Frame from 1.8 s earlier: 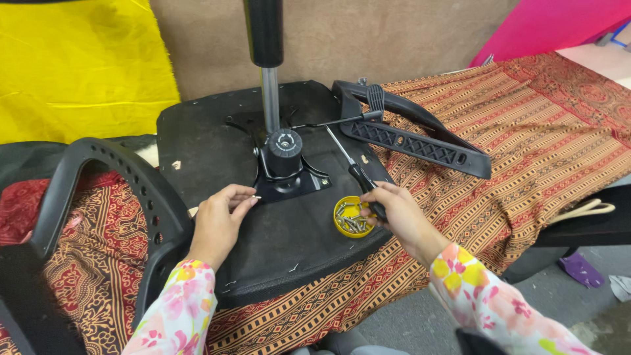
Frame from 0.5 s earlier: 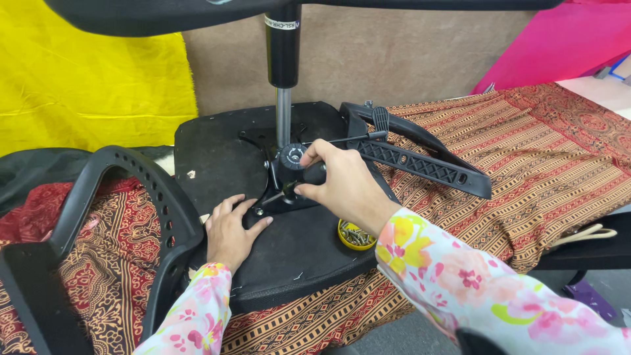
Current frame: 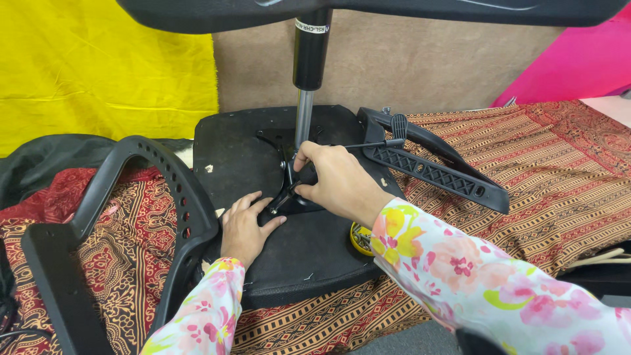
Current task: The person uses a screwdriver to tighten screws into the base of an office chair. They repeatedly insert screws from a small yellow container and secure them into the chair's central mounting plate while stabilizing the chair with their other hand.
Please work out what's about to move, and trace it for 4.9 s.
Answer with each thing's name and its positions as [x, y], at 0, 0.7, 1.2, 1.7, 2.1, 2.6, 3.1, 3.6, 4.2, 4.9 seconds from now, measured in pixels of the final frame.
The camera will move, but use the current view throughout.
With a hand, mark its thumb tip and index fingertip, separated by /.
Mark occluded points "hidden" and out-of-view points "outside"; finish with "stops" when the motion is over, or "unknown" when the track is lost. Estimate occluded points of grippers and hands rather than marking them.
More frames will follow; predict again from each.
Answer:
black-handled screwdriver: [294, 188] [286, 180] [281, 177] [274, 180] [272, 182] [272, 182] [273, 181] [277, 177] stops
left hand: [283, 220]/[269, 200] [279, 214]/[270, 199] [275, 214]/[269, 199] [272, 216]/[267, 200] [272, 216]/[268, 201] [272, 216]/[268, 201] [274, 214]/[266, 199] [267, 211]/[269, 206] [281, 190]/[273, 183] [278, 192]/[269, 182]
right hand: [299, 192]/[303, 167] [271, 169]/[285, 150] [276, 151]/[277, 146] [261, 154]/[266, 149] [257, 156]/[260, 152] [258, 157]/[258, 157] [263, 155]/[258, 152] [263, 151]/[260, 143] [274, 143]/[269, 116] [277, 156]/[272, 130]

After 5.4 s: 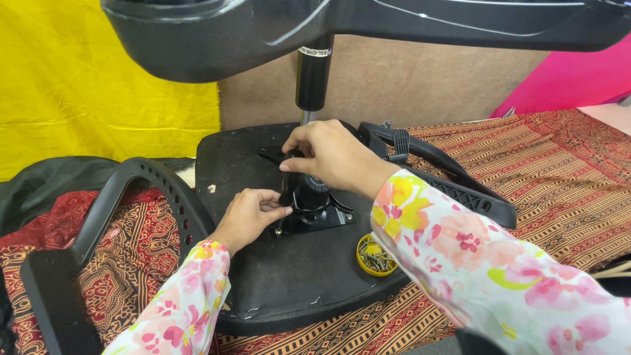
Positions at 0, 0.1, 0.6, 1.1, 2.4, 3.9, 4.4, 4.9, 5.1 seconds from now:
right hand: [285, 169]/[293, 154] [282, 166]/[304, 157] [277, 167]/[293, 146] [284, 169]/[280, 149] [287, 169]/[287, 152] [296, 169]/[290, 150] [294, 170]/[285, 151] [292, 161]/[294, 149] [287, 159]/[293, 140]

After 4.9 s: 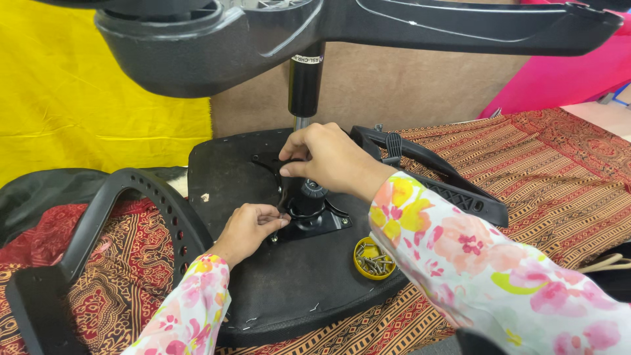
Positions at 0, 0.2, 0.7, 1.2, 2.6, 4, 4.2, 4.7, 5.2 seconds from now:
right hand: [285, 172]/[286, 160] [280, 170]/[286, 151] [284, 171]/[290, 152] [282, 177]/[285, 154] [282, 180]/[275, 154] [283, 175]/[281, 153] [288, 173]/[277, 156] [293, 173]/[276, 156] [274, 184]/[271, 159]

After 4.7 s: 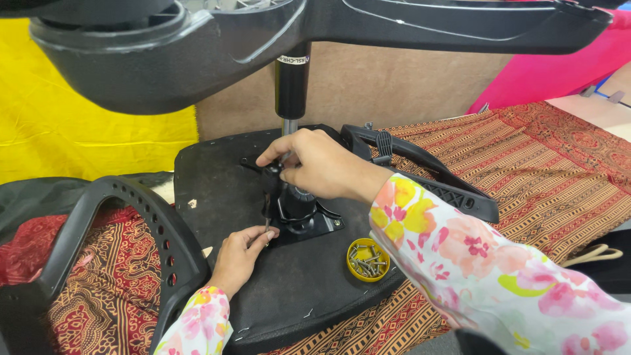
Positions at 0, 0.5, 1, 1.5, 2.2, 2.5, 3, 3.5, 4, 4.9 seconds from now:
black-handled screwdriver: [270, 203] [268, 205] [283, 210] [307, 257] [309, 260] [308, 263] [307, 267] [300, 228] [292, 229] [273, 221]
left hand: [269, 234]/[274, 230] [270, 236]/[276, 234] [272, 243]/[271, 229] [273, 247]/[259, 232] [270, 243]/[258, 235] [271, 241]/[260, 235] [270, 245]/[260, 234] [276, 252]/[261, 233] [271, 245]/[260, 231] [270, 245]/[260, 232]
right hand: [281, 179]/[263, 161] [261, 190]/[258, 164] [279, 200]/[297, 186] [313, 276]/[312, 263] [312, 289]/[311, 279] [311, 291]/[311, 280] [312, 295]/[311, 281] [320, 238]/[323, 215] [302, 236]/[299, 212] [261, 199]/[280, 192]

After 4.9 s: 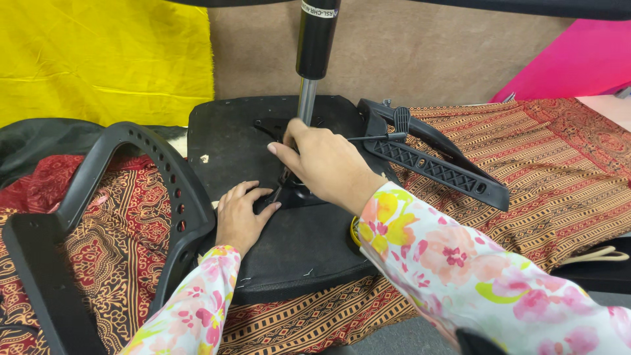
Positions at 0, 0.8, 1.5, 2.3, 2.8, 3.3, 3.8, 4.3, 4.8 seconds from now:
left hand: [277, 205]/[268, 192] [282, 210]/[268, 191] [283, 211]/[268, 191] [287, 214]/[268, 191] [286, 214]/[269, 190] [283, 210]/[264, 190] stops
right hand: [276, 150]/[295, 148] [283, 147]/[291, 143] [287, 156]/[283, 137] [291, 155]/[287, 139] [285, 161]/[282, 134] [291, 158]/[284, 135] [288, 159]/[280, 139] [289, 151]/[285, 143] [299, 150]/[297, 143]

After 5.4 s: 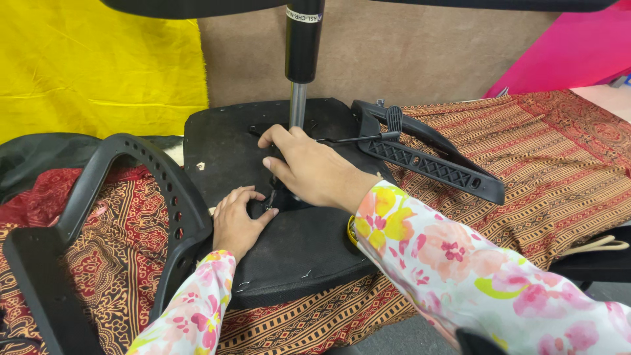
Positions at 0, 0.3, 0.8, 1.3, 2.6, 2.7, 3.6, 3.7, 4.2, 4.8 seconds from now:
black-handled screwdriver: [275, 182] [273, 180] [274, 182] [276, 184] [278, 185] [273, 193] [273, 185] [277, 182] [280, 179] [296, 186]
right hand: [270, 164]/[268, 142] [265, 163]/[268, 145] [266, 161]/[272, 156] [270, 169]/[272, 158] [274, 168]/[284, 163] [267, 181]/[262, 145] [265, 173]/[271, 160] [270, 163]/[287, 162] [272, 156]/[283, 155] [302, 178]/[311, 173]

